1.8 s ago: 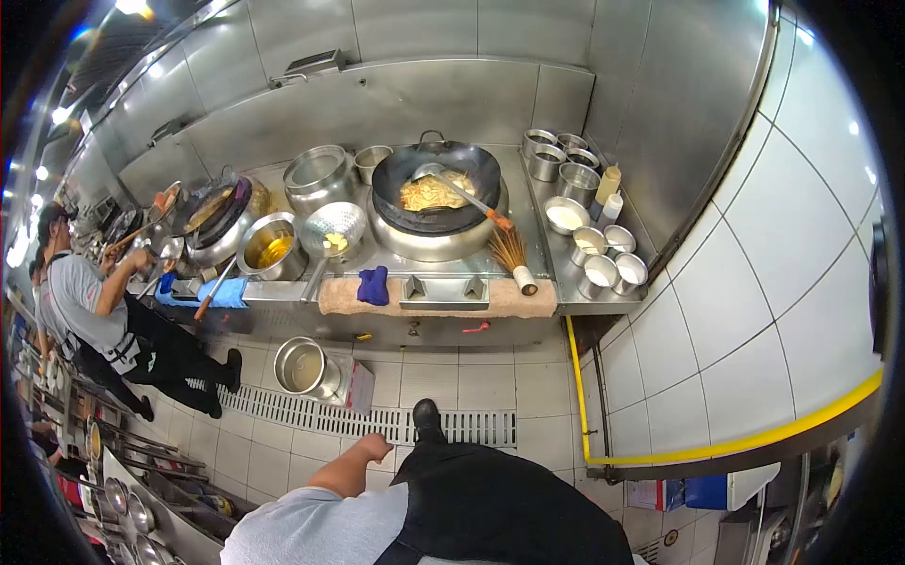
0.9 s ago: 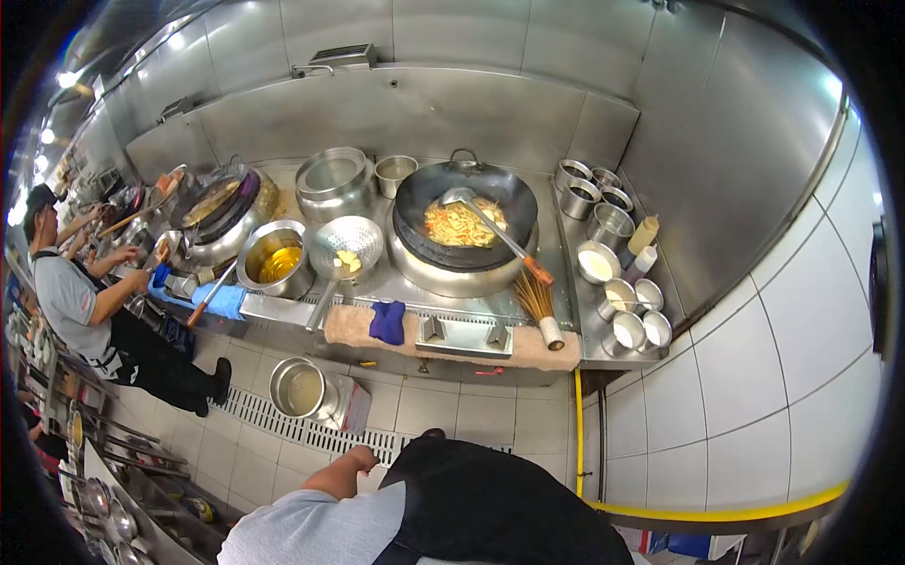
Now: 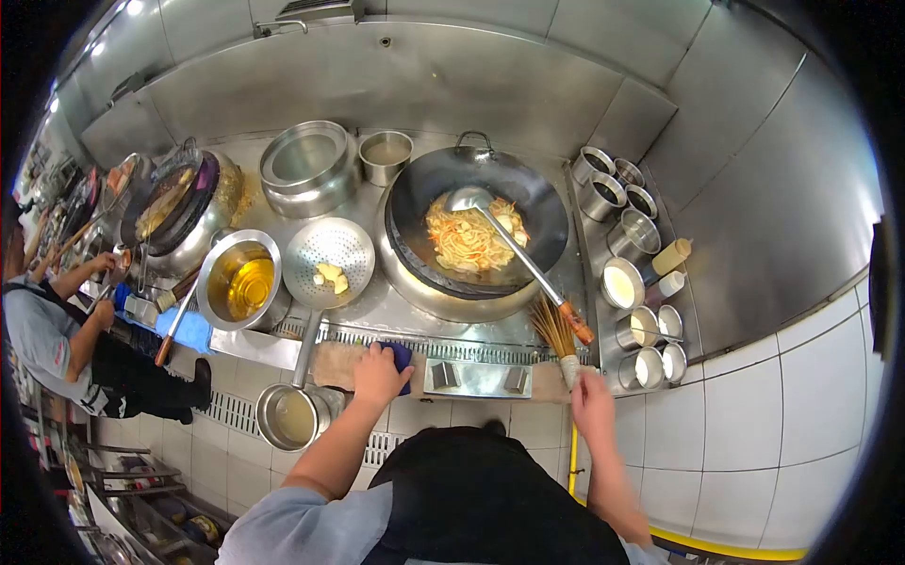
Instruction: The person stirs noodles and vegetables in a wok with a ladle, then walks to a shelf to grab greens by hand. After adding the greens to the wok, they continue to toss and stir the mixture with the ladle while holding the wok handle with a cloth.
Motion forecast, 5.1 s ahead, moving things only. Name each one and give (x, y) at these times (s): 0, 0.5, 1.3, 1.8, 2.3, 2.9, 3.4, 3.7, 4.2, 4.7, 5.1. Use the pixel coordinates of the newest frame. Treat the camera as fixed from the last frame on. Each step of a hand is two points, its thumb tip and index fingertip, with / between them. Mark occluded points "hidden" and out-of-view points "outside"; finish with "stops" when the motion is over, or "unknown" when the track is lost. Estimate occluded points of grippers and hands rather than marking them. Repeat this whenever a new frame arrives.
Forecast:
steel ladle with wooden handle: (519, 254) (529, 222) (520, 284) (577, 282) (568, 239) (520, 229) (510, 240) (515, 259) (520, 266) (546, 267) (565, 278)
dark blue cloth: (397, 362) (379, 390) (423, 392) (423, 413) (413, 375) (384, 379) (402, 381) (415, 374) (457, 320) (478, 302) (477, 303)
noodles with vegetables: (474, 236) (477, 232) (493, 226) (499, 222) (477, 224) (468, 228) (471, 233) (476, 226) stops
left hand: (407, 368)/(386, 355) (364, 387)/(370, 376) (427, 381)/(435, 380) (426, 400)/(433, 397) (415, 366)/(424, 366) (383, 372)/(393, 373) (404, 372)/(414, 375) (418, 361)/(427, 362) (442, 290)/(468, 302) (487, 279)/(486, 286) (483, 284)/(480, 289)
right hand: (575, 385)/(579, 378) (571, 279)/(565, 248) (583, 346)/(575, 312) (654, 331)/(640, 300) (573, 297)/(581, 273) (533, 273)/(532, 257) (545, 293)/(544, 269) (568, 320)/(563, 292) (566, 325)/(562, 298) (596, 338)/(594, 305) (631, 339)/(621, 310)

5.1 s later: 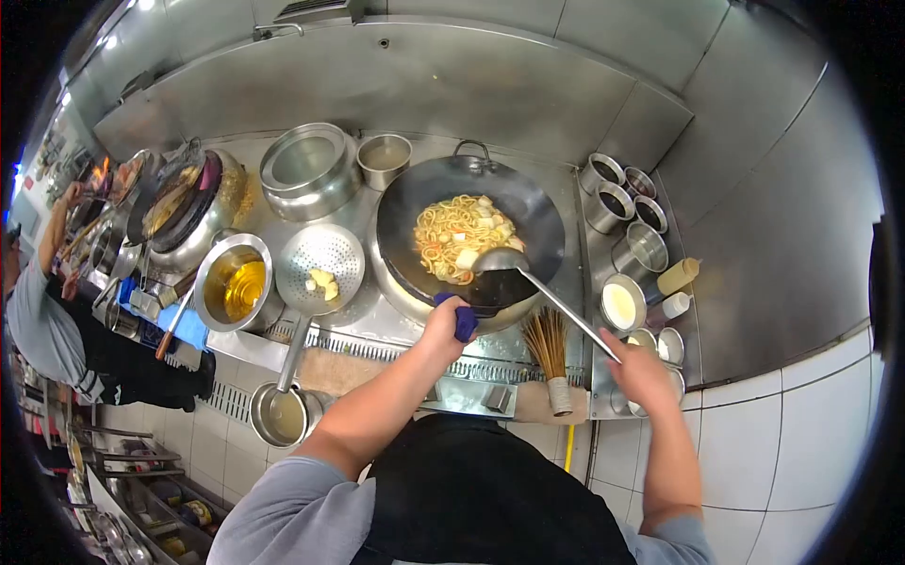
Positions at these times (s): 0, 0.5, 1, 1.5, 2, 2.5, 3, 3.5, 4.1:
steel ladle with wooden handle: (553, 299) (525, 269) (492, 244) (527, 265) (528, 260) (510, 258) (496, 281) (597, 304) (516, 288)
dark blue cloth: (460, 319) (459, 317) (439, 356) (417, 360) (420, 362) (406, 372) (402, 372) (379, 368) (374, 379)
left hand: (465, 301)/(463, 306) (461, 296)/(461, 304) (441, 331)/(451, 347) (420, 339)/(430, 350) (423, 341)/(431, 352) (409, 352)/(419, 361) (410, 352)/(416, 362) (387, 351)/(391, 359) (384, 363)/(390, 375)
right hand: (617, 371)/(609, 339) (538, 331)/(545, 305) (518, 293)/(515, 268) (585, 322)/(579, 291) (565, 336)/(566, 309) (551, 334)/(549, 310) (536, 355)/(543, 332) (588, 384)/(589, 370) (500, 361)/(506, 340)

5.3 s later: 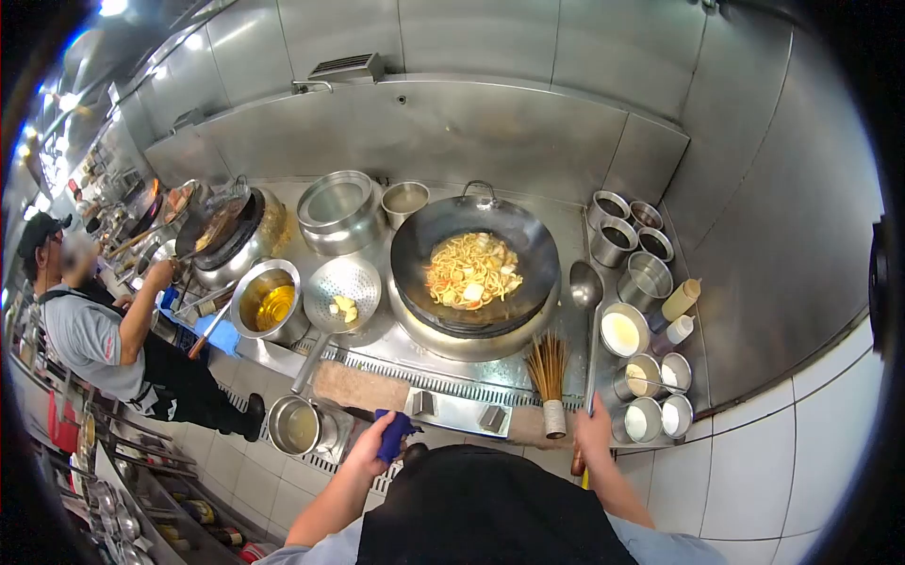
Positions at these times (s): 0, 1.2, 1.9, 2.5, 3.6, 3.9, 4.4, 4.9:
steel ladle with wooden handle: (593, 353) (568, 398) stops
dark blue cloth: (393, 434) (355, 471) (340, 507) hidden hidden hidden hidden hidden
left hand: (391, 412)/(403, 425) (366, 480)/(353, 471) (341, 520)/(338, 513) (470, 519)/(463, 508) (552, 548)/(542, 533) stops
right hand: (581, 410)/(592, 394) (539, 562)/(545, 559) outside outside unknown

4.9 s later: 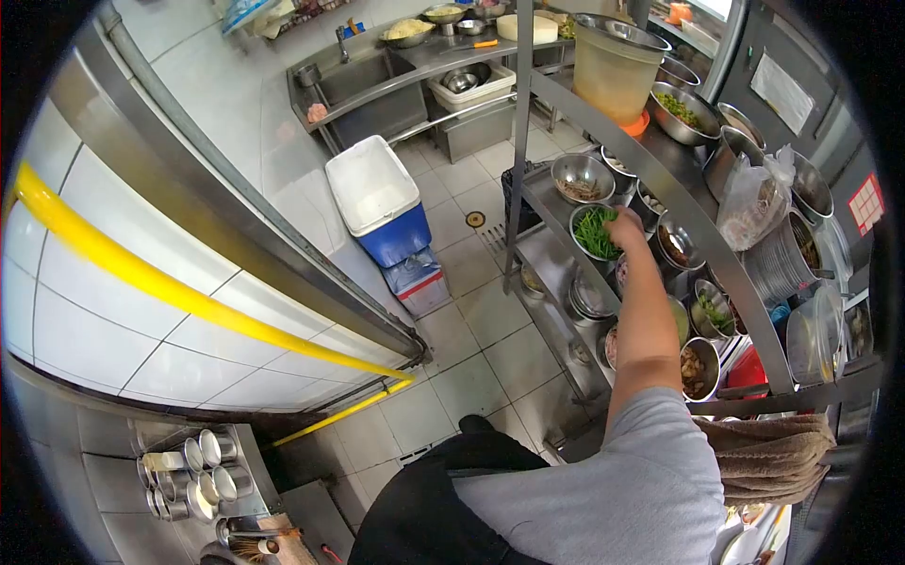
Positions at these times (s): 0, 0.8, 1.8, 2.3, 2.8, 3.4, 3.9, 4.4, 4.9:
steel ladle with wooden handle: (256, 535) (256, 535) (256, 535) (256, 535) (256, 535) (245, 533) (241, 550) (247, 535) (249, 527)
handful of chopped greens: (607, 218) (635, 210) (246, 497) outside outside stops
left hand: (334, 518)/(336, 523) (350, 533)/(353, 538) outside outside outside outside outside outside outside
right hand: (607, 223)/(615, 208) (624, 207)/(628, 208) (234, 543)/(230, 533) outside outside (272, 539)/(266, 530) outside/(281, 564) (290, 547)/(287, 535) (287, 533)/(276, 524)

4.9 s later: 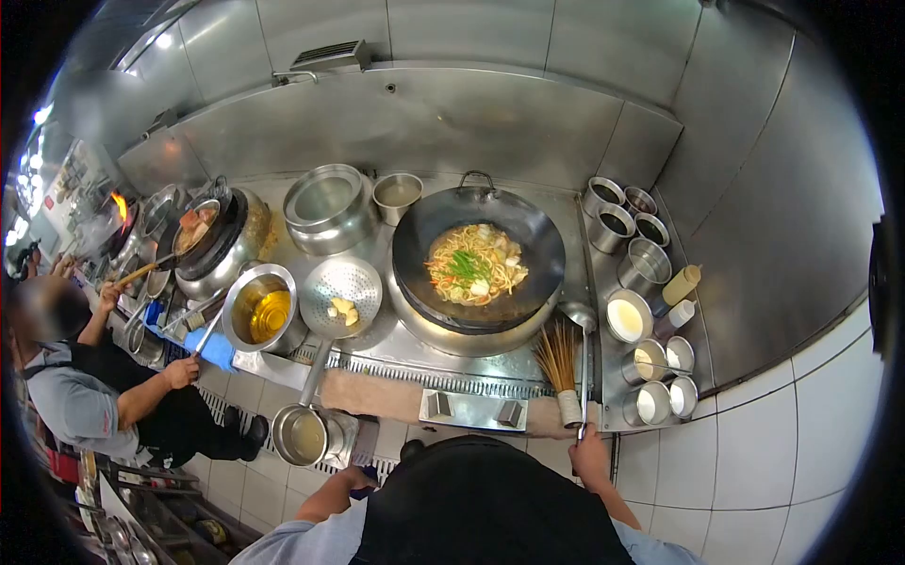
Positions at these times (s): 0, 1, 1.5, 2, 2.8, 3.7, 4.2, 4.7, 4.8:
steel ladle with wooden handle: (584, 373) (214, 350) (191, 334) (383, 230) (623, 203) (507, 288) (501, 262) (470, 273) (478, 259)
dark blue cloth: (363, 482) (359, 500) (353, 518) (342, 475) (352, 454) (357, 483) (354, 488) (355, 467) (356, 468)
left hand: (376, 487)/(366, 481) (371, 500)/(362, 501) (363, 519)/(354, 521) (354, 479)/(345, 475) (363, 462)/(352, 454) (370, 491)/(358, 485) (367, 489)/(356, 483) (369, 470)/(357, 467) (370, 471)/(357, 467)
right hand: (572, 444)/(586, 435) (339, 371)/(338, 370) (314, 351)/(311, 348) (474, 282)/(465, 281) (652, 379)/(649, 341) (535, 370)/(535, 355) (549, 370)/(554, 339) (528, 351)/(523, 342) (536, 342)/(531, 330)

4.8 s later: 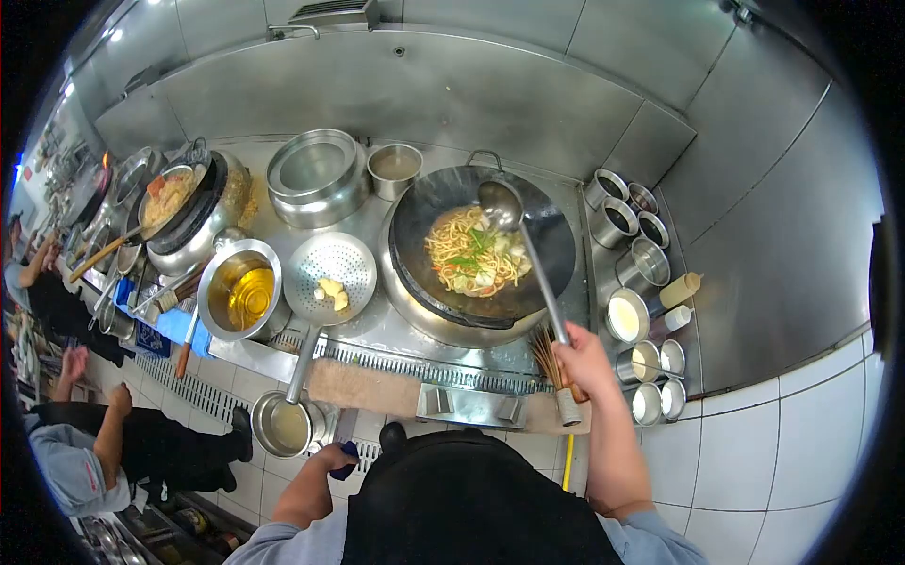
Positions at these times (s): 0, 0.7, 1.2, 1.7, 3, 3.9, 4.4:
steel ladle with wooden handle: (537, 271) (540, 277) (524, 280) (511, 259) (591, 287) (534, 279) (531, 289)
dark blue cloth: (344, 460) (343, 474) (340, 464) (340, 481) (344, 460) (340, 475) (343, 468)
left hand: (359, 465)/(344, 459) (356, 473)/(342, 469) (356, 467)/(340, 460) (353, 486)/(340, 477) (358, 464)/(345, 457) (357, 479)/(341, 471) (358, 472)/(342, 462)
right hand: (554, 346)/(547, 332) (586, 348)/(582, 316) (549, 346)/(543, 329) (542, 314)/(536, 299) (604, 366)/(614, 349) (552, 365)/(549, 352) (546, 367)/(541, 361)

